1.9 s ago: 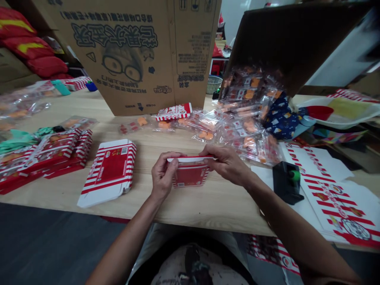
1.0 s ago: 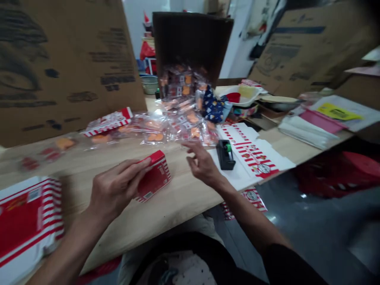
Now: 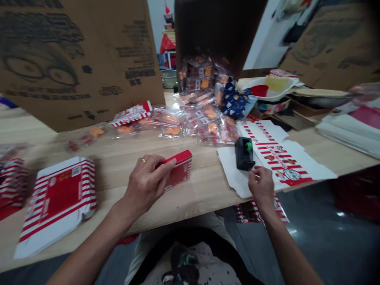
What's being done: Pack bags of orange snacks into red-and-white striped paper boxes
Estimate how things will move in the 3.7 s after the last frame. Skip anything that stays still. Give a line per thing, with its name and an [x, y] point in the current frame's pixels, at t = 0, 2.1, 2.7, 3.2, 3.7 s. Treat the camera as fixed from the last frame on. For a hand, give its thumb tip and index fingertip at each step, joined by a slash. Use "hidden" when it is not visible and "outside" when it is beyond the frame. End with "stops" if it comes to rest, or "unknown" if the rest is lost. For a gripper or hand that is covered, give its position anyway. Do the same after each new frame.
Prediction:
red-and-white striped paper box: [177, 170] [114, 155] outside outside outside
red-and-white striped paper box: [58, 199] [58, 199] [58, 199] [56, 198] [140, 188]
left hand: [168, 168]/[178, 162] [115, 164]/[120, 147] outside [34, 215]/[20, 218] [119, 197]/[125, 177]

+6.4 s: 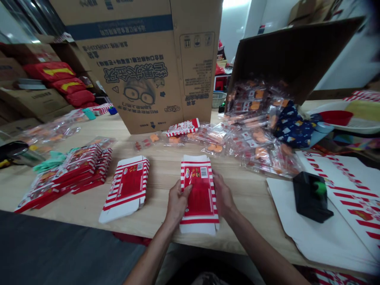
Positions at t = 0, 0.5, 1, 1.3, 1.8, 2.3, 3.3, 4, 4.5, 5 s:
red-and-white striped paper box: [198, 194] [214, 185] [205, 185] [207, 206] [212, 222] [215, 227] [216, 238] [232, 183] [236, 183] [232, 184]
left hand: [194, 185]/[192, 180] [204, 191]/[205, 181] [190, 175]/[192, 184] [193, 178]/[192, 170] [197, 183]/[197, 174] [206, 187]/[204, 181] [206, 213]/[211, 205] [224, 178]/[230, 171] [226, 180]/[233, 174] [227, 181]/[232, 180]

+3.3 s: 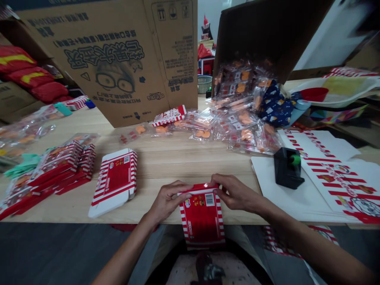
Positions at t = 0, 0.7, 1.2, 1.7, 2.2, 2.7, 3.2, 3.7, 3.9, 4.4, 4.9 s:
red-and-white striped paper box: [202, 215] [214, 164] [217, 164] [214, 165] [205, 163] [203, 166] [204, 166] [203, 166] [200, 166] [184, 168] [182, 183]
left hand: [192, 195]/[196, 188] [205, 160]/[211, 153] [208, 162]/[214, 155] [208, 163]/[213, 161] [198, 163]/[199, 155] [198, 167]/[198, 156] [200, 166]/[208, 160] [204, 151]/[204, 150] [199, 149]/[198, 141] [175, 162]/[167, 156] [187, 154]/[184, 154]
right hand: [215, 192]/[213, 193] [300, 172]/[299, 174] [301, 167]/[301, 171] unknown

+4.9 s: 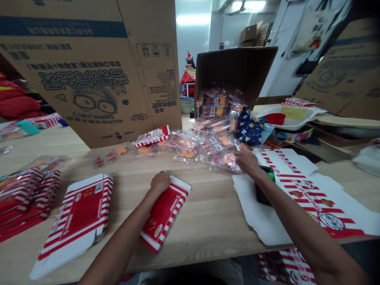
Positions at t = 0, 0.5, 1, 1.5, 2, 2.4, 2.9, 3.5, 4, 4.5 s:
red-and-white striped paper box: [165, 212] [170, 227] [163, 247] [160, 252] [172, 242] [174, 256] [179, 259] [177, 262] [173, 265] [166, 197]
clear bag of orange snacks: hidden [224, 154] [211, 149] [189, 185] [195, 161] [181, 174] [178, 180] [174, 189] hidden hidden
left hand: [171, 177]/[168, 178] [158, 188]/[158, 192] [155, 202]/[156, 205] [156, 202]/[158, 205] [166, 196]/[168, 199] [164, 203]/[168, 203] [157, 211]/[158, 211] [162, 210]/[156, 213] [151, 214]/[155, 215] [142, 187]/[142, 183]
right hand: [236, 160]/[233, 158] [218, 165]/[214, 158] [219, 152]/[217, 156] [191, 181]/[194, 175] [198, 160]/[199, 160] [187, 180]/[189, 172] unknown

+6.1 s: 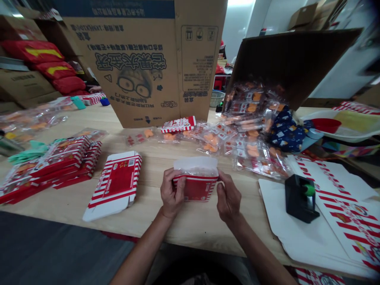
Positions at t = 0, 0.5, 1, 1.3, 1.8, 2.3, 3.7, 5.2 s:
red-and-white striped paper box: [195, 181] [197, 183] [199, 185] [199, 187] [203, 187] [200, 179] [200, 179] [204, 177]
left hand: [181, 179]/[181, 174] [182, 174]/[187, 168] [197, 185]/[191, 164] [196, 190]/[195, 173] [199, 193]/[198, 171] [198, 169]/[196, 163] [200, 165]/[200, 160] [191, 165]/[194, 164]
right hand: [220, 187]/[217, 172] [219, 175]/[215, 162] [217, 185]/[207, 165] [216, 192]/[209, 183] [214, 191]/[207, 184] [210, 168]/[197, 161] [212, 164]/[203, 158] [219, 168]/[211, 162]

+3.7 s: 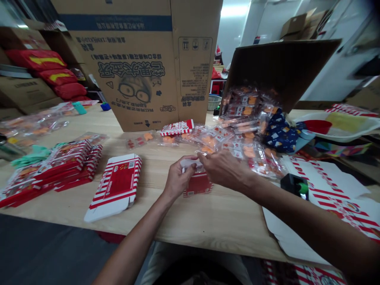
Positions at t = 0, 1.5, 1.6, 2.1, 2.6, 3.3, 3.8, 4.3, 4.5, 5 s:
red-and-white striped paper box: [197, 177] [200, 176] [201, 175] [201, 176] [201, 178] [209, 179] [235, 176] [237, 179] [238, 181] [229, 180]
left hand: [197, 165]/[197, 160] [188, 164]/[190, 164] [185, 166]/[189, 169] [195, 166]/[190, 159] [192, 173]/[197, 170] [205, 178]/[213, 173] [234, 173]/[232, 173] [236, 173]/[230, 178] [233, 178]/[234, 178] [218, 179]/[229, 178]
right hand: [208, 163]/[199, 158] [214, 167]/[207, 162] [216, 167]/[208, 162] [216, 172]/[202, 162] [221, 178]/[205, 167] [225, 178]/[215, 176] [309, 200]/[308, 202] [307, 197]/[305, 199] [311, 207]/[311, 213] [274, 207]/[264, 202]

